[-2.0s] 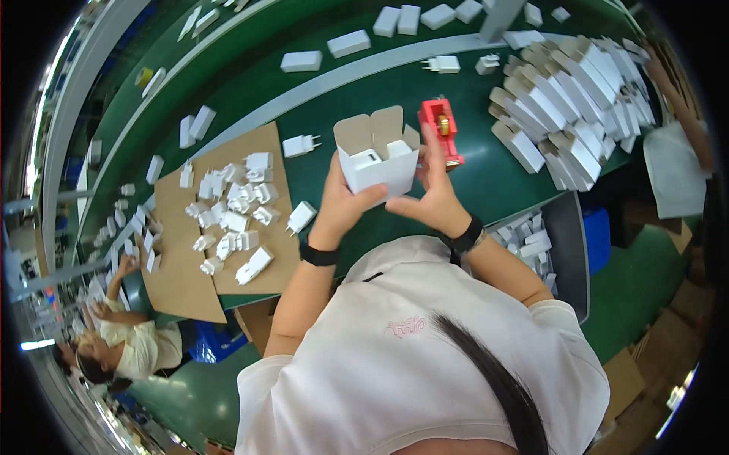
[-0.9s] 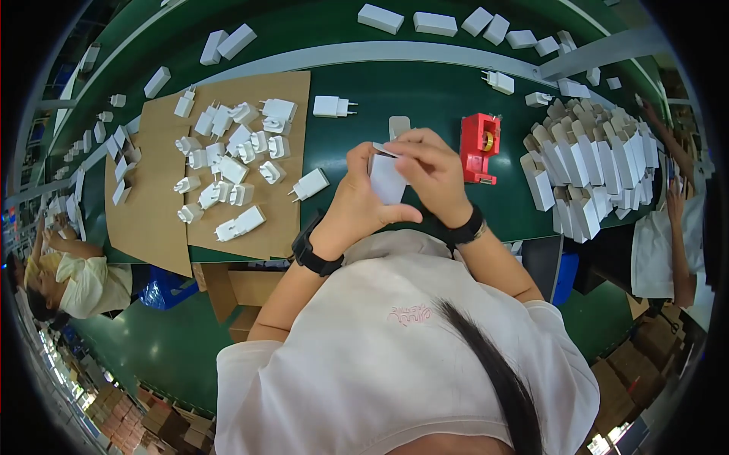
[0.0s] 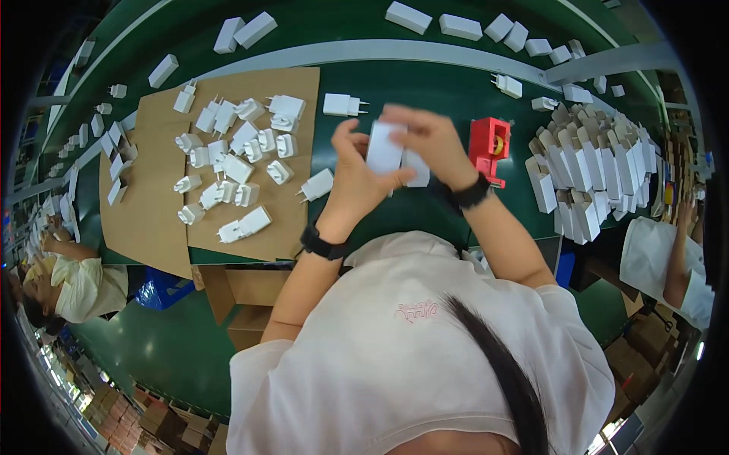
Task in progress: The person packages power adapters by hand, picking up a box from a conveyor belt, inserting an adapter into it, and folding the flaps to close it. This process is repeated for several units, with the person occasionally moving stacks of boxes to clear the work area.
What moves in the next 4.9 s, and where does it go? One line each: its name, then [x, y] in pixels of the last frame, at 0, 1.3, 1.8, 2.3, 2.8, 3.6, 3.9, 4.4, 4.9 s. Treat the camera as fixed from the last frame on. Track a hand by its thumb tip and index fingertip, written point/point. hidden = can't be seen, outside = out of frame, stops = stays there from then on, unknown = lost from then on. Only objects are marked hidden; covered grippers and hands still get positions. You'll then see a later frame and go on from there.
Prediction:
small white carton: [385, 148] [446, 26] stops
small white carton: [417, 171] [403, 169] [397, 169] [394, 164] [380, 31] [360, 18] stops
stack of open white cartons: hidden hidden hidden hidden hidden [638, 169] [638, 169] [619, 156] [619, 166]
left hand: [396, 162]/[349, 128] [423, 188]/[394, 144] [411, 191]/[380, 148] [403, 182]/[376, 138] [356, 143]/[313, 124] unknown
right hand: [396, 126]/[390, 106] [423, 146]/[413, 145] [414, 150]/[402, 134] [411, 153]/[397, 141] [396, 21]/[401, 17] [536, 204]/[556, 191] [607, 217]/[620, 212] [643, 151]/[630, 144] [649, 167]/[631, 160]

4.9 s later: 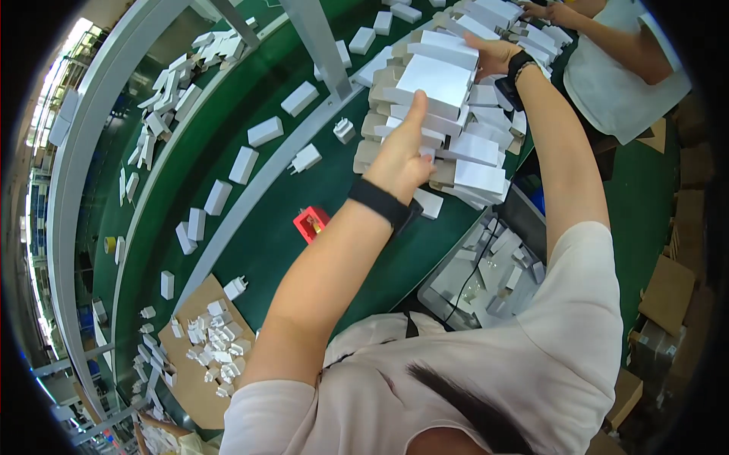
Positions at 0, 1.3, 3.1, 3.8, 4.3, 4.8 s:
stack of open white cartons: [431, 85] [251, 279] [225, 338] stops
small white carton: hidden hidden [191, 399] [189, 397] [185, 266] [144, 303]
small white carton: hidden hidden hidden hidden [230, 341] [194, 342]
left hand: [421, 89]/[420, 114] [239, 308]/[246, 281] [244, 361]/[221, 348] [243, 359]/[217, 349] [251, 315]/[230, 314] [232, 322]/[212, 322]
right hand: [478, 21]/[451, 49] [286, 271]/[272, 199] [238, 356]/[226, 349] [237, 358]/[226, 346] [192, 240]/[191, 227] [218, 323]/[204, 298]

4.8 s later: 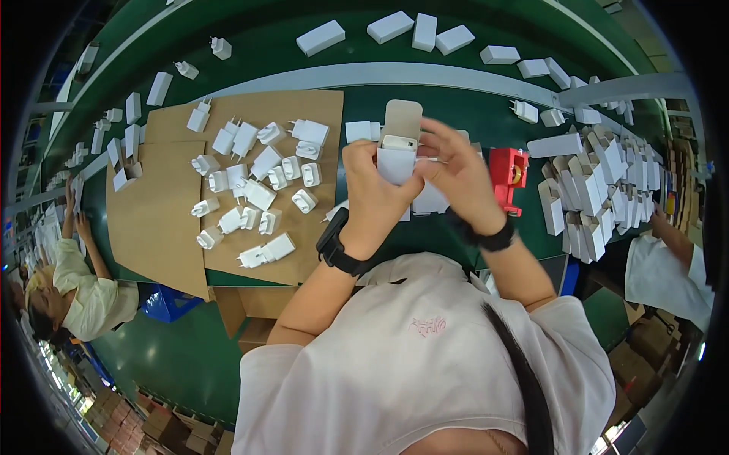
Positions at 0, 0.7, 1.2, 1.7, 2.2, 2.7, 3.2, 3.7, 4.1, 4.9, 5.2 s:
small white carton: [396, 157] [416, 193] [421, 198] [409, 187] [424, 27] stops
small white carton: hidden hidden hidden hidden [404, 190] [378, 185] [413, 191] [410, 194] [404, 187] [400, 174] [398, 181]
left hand: [414, 171]/[377, 145] [431, 190]/[393, 153] [426, 197]/[394, 163] [425, 190]/[387, 151] [420, 197]/[382, 158] [394, 187]/[369, 170] [432, 214]/[400, 160] [426, 215]/[389, 167] [419, 207]/[385, 161] [407, 187]/[386, 150] [412, 196]/[378, 153]
right hand: [422, 161]/[423, 117] [425, 176]/[422, 163] [433, 170]/[417, 151] [419, 181]/[405, 158] [426, 23]/[430, 10] [430, 181]/[428, 148] [427, 178]/[418, 169] [427, 173]/[414, 157] [427, 183]/[409, 165] [421, 162]/[418, 140] [420, 170]/[420, 157]

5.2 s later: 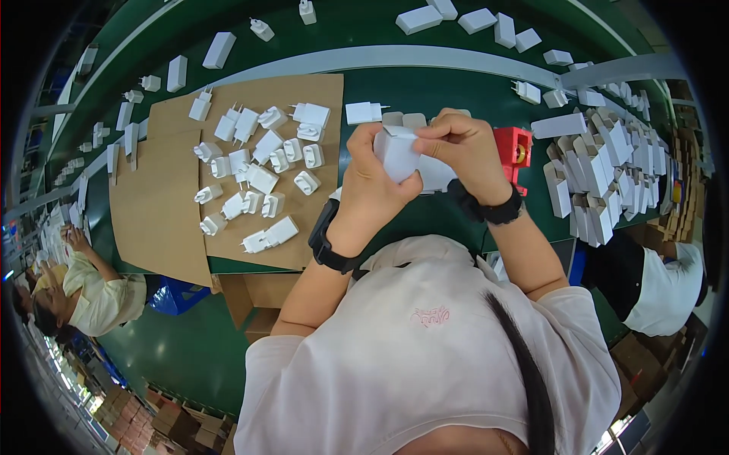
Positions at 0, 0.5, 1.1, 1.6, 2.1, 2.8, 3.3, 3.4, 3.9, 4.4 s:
small white carton: [398, 154] [396, 154] [390, 158] [396, 163] [403, 176] [414, 197] [415, 194] [416, 193] [409, 187] [412, 169]
left hand: [413, 169]/[377, 126] [411, 171]/[372, 129] [407, 177]/[366, 133] [411, 179]/[376, 135] [419, 196]/[393, 143] [435, 212]/[409, 163] [426, 212]/[399, 163] [425, 211]/[401, 164] [420, 207]/[396, 155] [419, 193]/[405, 153]
right hand: [420, 142]/[419, 128] [418, 136]/[412, 127] [413, 151]/[409, 138] [416, 153]/[414, 145] [423, 169]/[409, 149] [433, 192]/[422, 170] [444, 183]/[432, 169] [442, 179]/[432, 169] [435, 190]/[426, 172] [440, 174]/[429, 156]

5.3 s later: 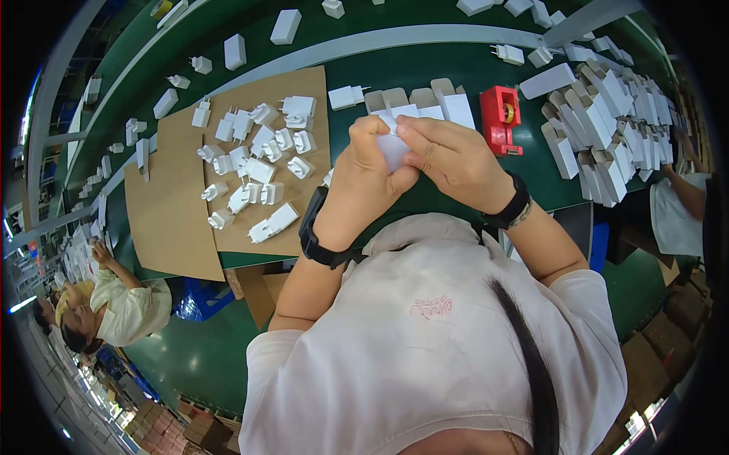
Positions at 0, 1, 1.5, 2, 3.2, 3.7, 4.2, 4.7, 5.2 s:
small white carton: [392, 142] [409, 141] [409, 130] [462, 16] outside stops
white power adapter: [299, 3] [299, 3] [299, 3] [299, 3] [567, 170] [432, 167] [305, 118] [312, 69] [296, 71]
white power adapter: [333, 7] [333, 7] [333, 7] [333, 7] [333, 7] [333, 7] [333, 7] outside [318, 72]
left hand: [409, 162]/[381, 127] [414, 161]/[406, 129] [414, 149]/[402, 108] [417, 131]/[385, 94] [408, 141]/[372, 124] [393, 192]/[380, 168] [318, 118]/[302, 109] [313, 70]/[306, 67] [303, 97]/[286, 69]
right hand: [411, 159]/[399, 129] [425, 143]/[422, 136] [422, 141]/[411, 116] outside [588, 174]/[571, 143] [432, 181]/[429, 144] [428, 64]/[417, 18] [417, 3]/outside [326, 79]/[324, 69]

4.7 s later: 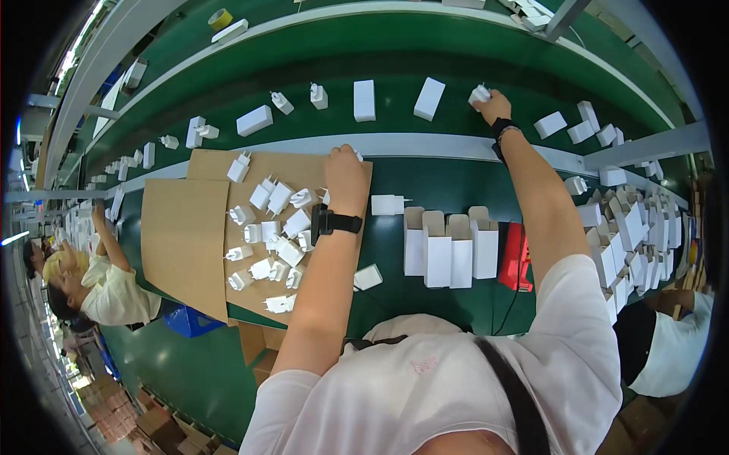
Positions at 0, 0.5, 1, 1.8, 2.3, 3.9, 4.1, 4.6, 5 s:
white power adapter: [358, 157] [342, 158] stops
white power adapter: [480, 96] [366, 166] [355, 171] stops
small white carton: [415, 246] [415, 246] [415, 246] [435, 240] [481, 321] [550, 126] stops
pair of open white cartons: hidden hidden hidden hidden hidden [468, 245] [470, 243] [482, 259] [479, 283]
left hand: [359, 161]/[353, 155] [350, 212]/[339, 180] [385, 293]/[383, 280] [443, 258]/[421, 220] [471, 308]/[466, 273] [455, 259]/[425, 221] [459, 263]/[440, 234] [492, 267]/[486, 230] [484, 264]/[485, 245]
right hand: [472, 100]/[485, 89] [370, 175]/[370, 162] [494, 226]/[488, 197] [506, 336]/[515, 317] [483, 293]/[479, 284] [508, 183]/[508, 156] [483, 248]/[500, 215] [471, 273]/[505, 228] [496, 271]/[497, 245]

